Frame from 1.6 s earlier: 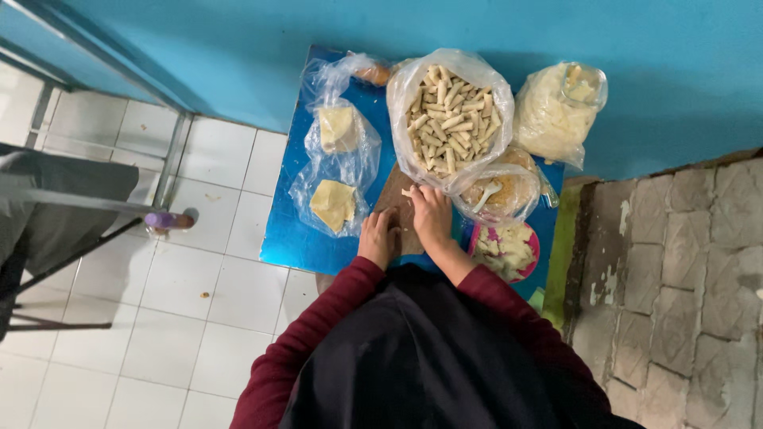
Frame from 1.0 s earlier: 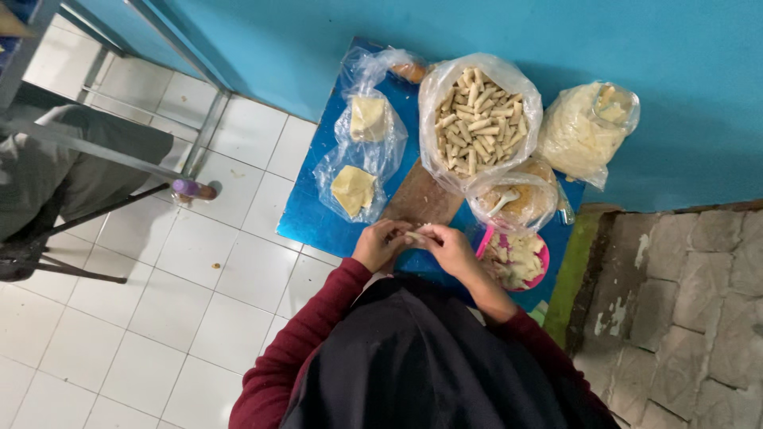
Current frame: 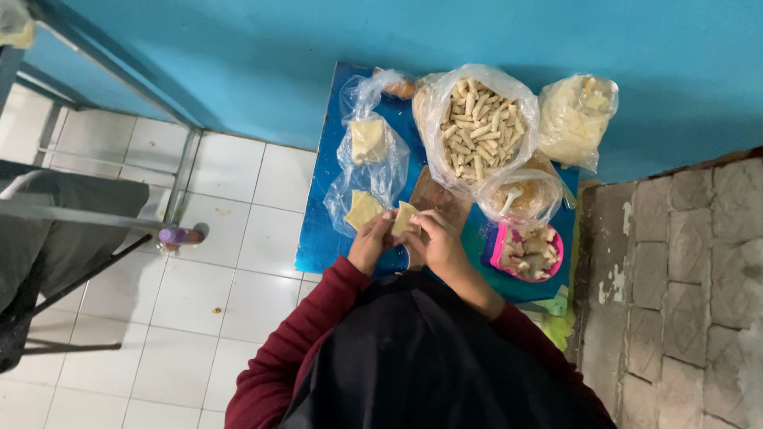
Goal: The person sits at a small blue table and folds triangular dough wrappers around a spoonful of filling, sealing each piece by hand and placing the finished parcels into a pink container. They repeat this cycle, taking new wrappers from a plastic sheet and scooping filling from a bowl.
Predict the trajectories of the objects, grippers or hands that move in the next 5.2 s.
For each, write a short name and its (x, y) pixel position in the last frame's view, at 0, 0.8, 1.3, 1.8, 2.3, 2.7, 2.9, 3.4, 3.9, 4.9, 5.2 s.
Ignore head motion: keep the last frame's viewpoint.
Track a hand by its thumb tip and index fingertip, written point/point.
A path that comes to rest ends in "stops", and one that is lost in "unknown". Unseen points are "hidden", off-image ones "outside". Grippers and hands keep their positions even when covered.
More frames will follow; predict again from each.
square dough wrapper: hidden hidden (410, 220) (418, 213) (436, 199) (443, 195) (437, 196) stops
square dough wrapper: (405, 219) (407, 223) (435, 222) (447, 234) (443, 220) (444, 221) (448, 224) (450, 224) (464, 233) (419, 215) (424, 227)
left hand: (388, 215)/(401, 211) (400, 233)/(405, 217) (401, 227)/(402, 211) (407, 225)/(409, 199) (425, 208)/(429, 181) (422, 216)/(431, 182) (421, 227)/(429, 191) (420, 231)/(428, 190) (427, 230)/(432, 213) (410, 228)/(403, 229) (408, 243)/(402, 243)
right hand: (407, 234)/(411, 219) (414, 232)/(412, 226) (449, 221)/(446, 214) (464, 231)/(463, 216) (440, 206)/(448, 201) (445, 220)/(458, 205) (455, 228)/(460, 227) (458, 229)/(465, 223) (473, 232)/(471, 228) (447, 222)/(427, 228) (429, 226)/(424, 225)

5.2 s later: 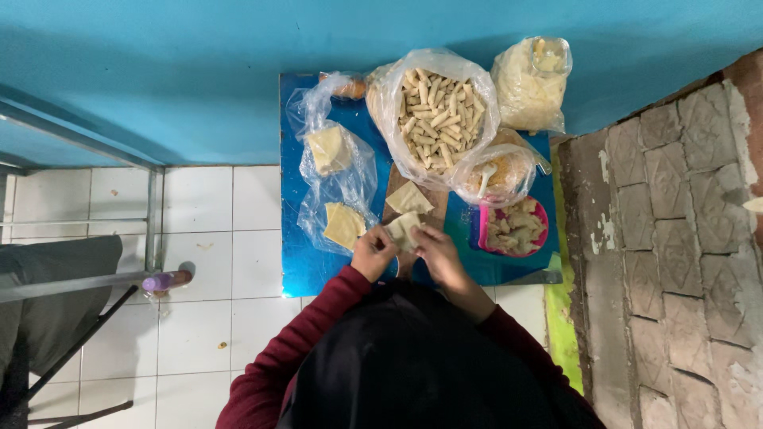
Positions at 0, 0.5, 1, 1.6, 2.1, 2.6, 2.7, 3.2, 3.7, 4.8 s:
square dough wrapper: (407, 226) (412, 198) (406, 199) (402, 197) (402, 197) (402, 197) (402, 197) (402, 197) (402, 197) hidden
square dough wrapper: (397, 235) (376, 234) (387, 232) (408, 214) (408, 205) stops
square dough wrapper: hidden hidden hidden hidden (346, 218) (397, 247) (400, 249) (400, 251) (365, 222) (359, 212)
square dough wrapper: hidden hidden hidden hidden hidden (393, 220) (398, 219) (407, 222) (396, 242) (389, 221)
left hand: (396, 244)/(389, 246) (375, 238)/(373, 213) (381, 229)/(385, 216) (396, 231)/(398, 211) (348, 230)/(343, 225) (381, 237)/(390, 229) (384, 234)/(391, 229) (387, 236)/(392, 236) (353, 210)/(358, 212) (385, 237)/(383, 236)
right hand: (412, 224)/(407, 223) (416, 205)/(419, 203) (409, 227)/(413, 209) (416, 213)/(419, 192) (380, 227)/(377, 217) (394, 230)/(398, 221) (397, 231)/(402, 224) (402, 238)/(406, 237) (408, 245)/(419, 247) (400, 232)/(401, 229)

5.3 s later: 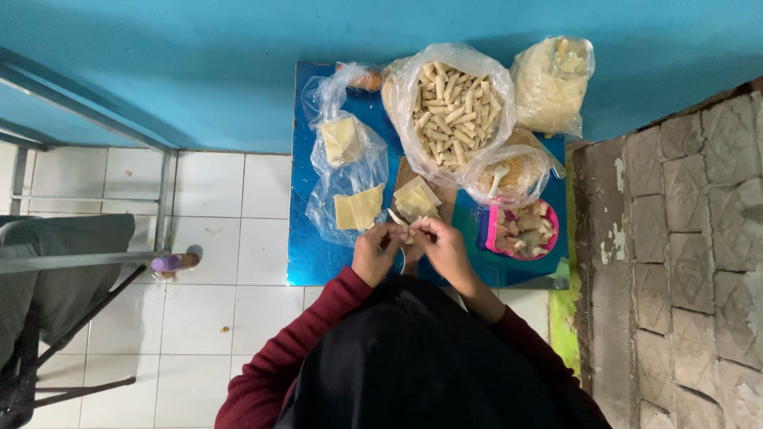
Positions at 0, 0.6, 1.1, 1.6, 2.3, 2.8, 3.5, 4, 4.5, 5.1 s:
square dough wrapper: (399, 220) (412, 221) (413, 220) (415, 227) (416, 202) stops
square dough wrapper: hidden hidden hidden (410, 234) (379, 242) (404, 242) (422, 222) stops
left hand: (403, 237)/(401, 232) (406, 241)/(405, 234) (403, 238)/(402, 218) (399, 239)/(397, 223) (365, 241)/(380, 234) (389, 237)/(402, 234) (409, 228)/(399, 222) (405, 224)/(400, 220) (401, 212)/(400, 206) (402, 214)/(403, 211)
right hand: (412, 232)/(411, 226) (417, 233)/(414, 230) (414, 240)/(415, 224) (424, 234)/(424, 221) (416, 217)/(416, 204) (410, 237)/(414, 214) (427, 218)/(435, 201) (437, 219)/(443, 220) (435, 221)/(439, 221) (495, 262)/(508, 244)

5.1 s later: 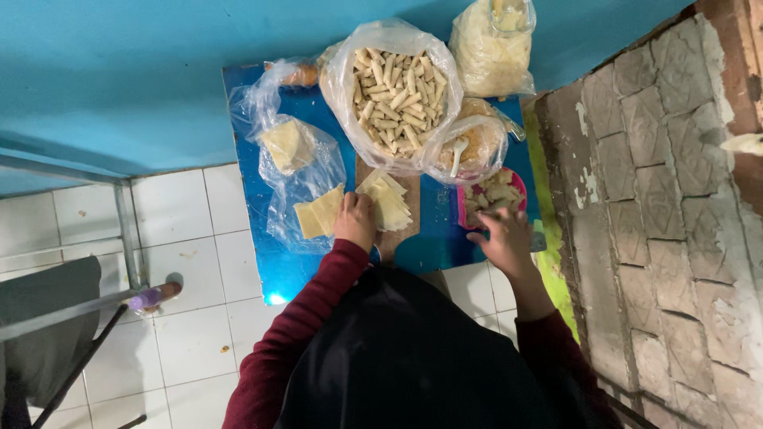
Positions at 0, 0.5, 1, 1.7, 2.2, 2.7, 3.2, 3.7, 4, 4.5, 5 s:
left hand: (370, 207)/(369, 204) (368, 208)/(363, 200) (387, 228)/(384, 215) (379, 229)/(374, 216) (412, 252)/(392, 207) (400, 251)/(383, 217) (382, 212)/(367, 184) stops
right hand: (470, 237)/(479, 217) (464, 233)/(467, 221) (464, 232)/(472, 216) (469, 231)/(469, 220) (447, 233)/(446, 217) (418, 216)/(393, 206) (419, 215)/(414, 205) (419, 204)/(383, 199) (409, 185)/(380, 173) (416, 198)/(388, 179) (429, 197)/(399, 190)

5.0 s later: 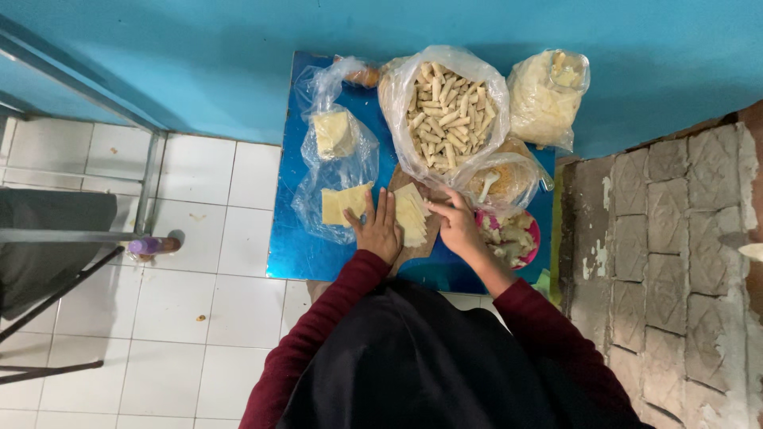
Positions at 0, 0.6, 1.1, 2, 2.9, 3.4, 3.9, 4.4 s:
right hand: (445, 219)/(419, 204) (429, 204)/(415, 189) (431, 204)/(415, 180) (474, 265)/(478, 250) (431, 234)/(413, 212) (430, 224)/(406, 205) (421, 208)/(402, 183) (424, 207)/(406, 183)

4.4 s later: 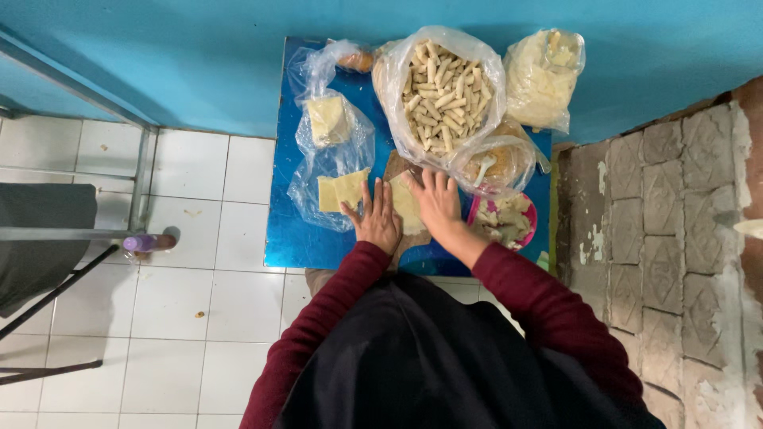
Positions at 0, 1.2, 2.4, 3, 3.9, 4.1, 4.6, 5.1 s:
small white plastic spoon: (484, 168) (484, 168) (489, 165) (512, 162) (504, 174) (498, 173) (469, 199) (421, 224)
left hand: (393, 213)/(384, 182) (389, 212)/(383, 182) (392, 209)/(381, 177) (393, 208)/(383, 177) (386, 227)/(385, 214) (387, 228)/(383, 220) stops
right hand: (422, 191)/(403, 168) (423, 254)/(416, 238) (486, 188)/(480, 183) (511, 160)/(510, 152) (524, 166)/(520, 166) (518, 168)/(515, 165) (497, 202)/(491, 199) (428, 243)/(425, 232)

